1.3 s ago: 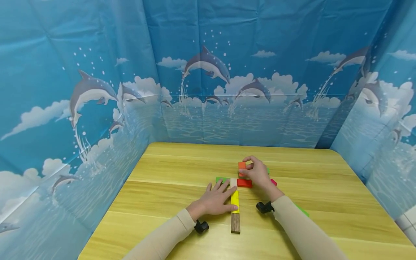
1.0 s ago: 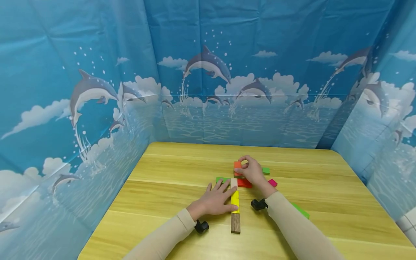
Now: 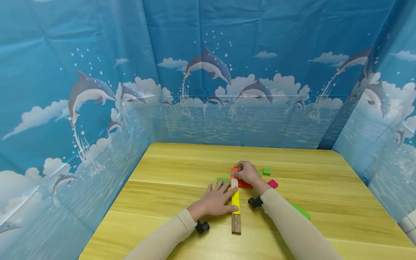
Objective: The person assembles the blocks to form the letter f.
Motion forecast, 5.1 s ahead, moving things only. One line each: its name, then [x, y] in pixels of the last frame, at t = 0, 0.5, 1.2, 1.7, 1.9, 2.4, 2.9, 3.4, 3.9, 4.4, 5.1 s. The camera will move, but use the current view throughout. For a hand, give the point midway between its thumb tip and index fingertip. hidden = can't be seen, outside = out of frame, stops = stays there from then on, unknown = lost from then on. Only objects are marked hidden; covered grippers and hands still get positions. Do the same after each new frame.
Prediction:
green rectangular block: [302, 212] [302, 212] [302, 212] [302, 212] [302, 212] [302, 212] [302, 212] [298, 209] [298, 208] [295, 208] [288, 201]
right hand: [240, 170] [240, 169] [245, 165] [258, 168] [265, 171] [286, 182] [294, 197] [297, 204] [296, 205] [293, 203] [289, 195]

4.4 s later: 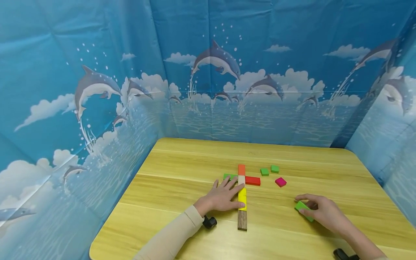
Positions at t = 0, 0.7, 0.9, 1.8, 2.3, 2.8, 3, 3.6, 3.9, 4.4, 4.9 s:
green rectangular block: [304, 211] [297, 203] [294, 199] [274, 181] [264, 173] [260, 167] [258, 163] [253, 160] [251, 160] [249, 160] [247, 159]
right hand: [302, 204] [298, 196] [295, 193] [281, 176] [272, 168] [267, 162] [264, 159] [259, 156] [257, 156] stops

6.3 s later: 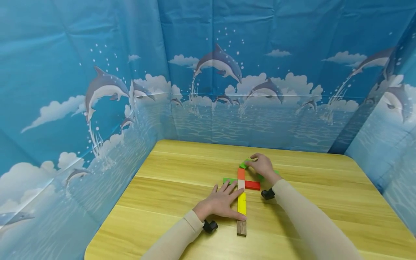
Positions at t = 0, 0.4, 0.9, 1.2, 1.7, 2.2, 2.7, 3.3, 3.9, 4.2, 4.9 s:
small green square block: [259, 178] [259, 178] [259, 178] [259, 178] [261, 176] [261, 177] [261, 176] [261, 172] [261, 168] [260, 165] [257, 163]
right hand: [254, 160] [260, 160] [264, 165] [266, 169] [266, 173] [266, 176] [266, 177] [266, 172] [266, 168] [265, 165] [263, 162]

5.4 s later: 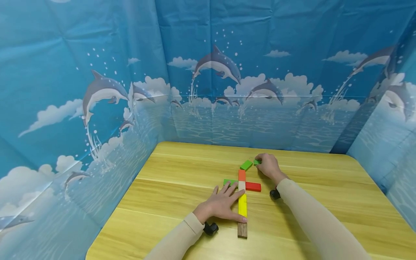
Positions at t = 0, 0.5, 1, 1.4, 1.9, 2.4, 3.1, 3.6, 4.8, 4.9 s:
right hand: [262, 162] [261, 161] [262, 161] [265, 159] [271, 161] [278, 167] [280, 172] [281, 173] [278, 170] [277, 169]

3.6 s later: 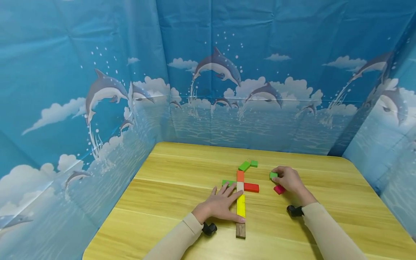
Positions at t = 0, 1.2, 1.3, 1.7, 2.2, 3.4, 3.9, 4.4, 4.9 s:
small green square block: [274, 176] [271, 174] [270, 173] [267, 170] [265, 169] stops
right hand: [279, 175] [276, 172] [275, 171] [273, 168] [271, 168] [269, 166] stops

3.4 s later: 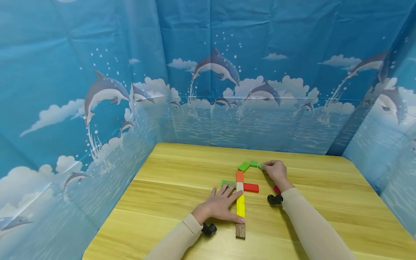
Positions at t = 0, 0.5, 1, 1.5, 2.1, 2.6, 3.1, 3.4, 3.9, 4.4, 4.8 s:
right hand: [269, 165] [269, 165] [269, 164] [272, 163] [274, 163] [276, 169] [283, 178] [283, 184] stops

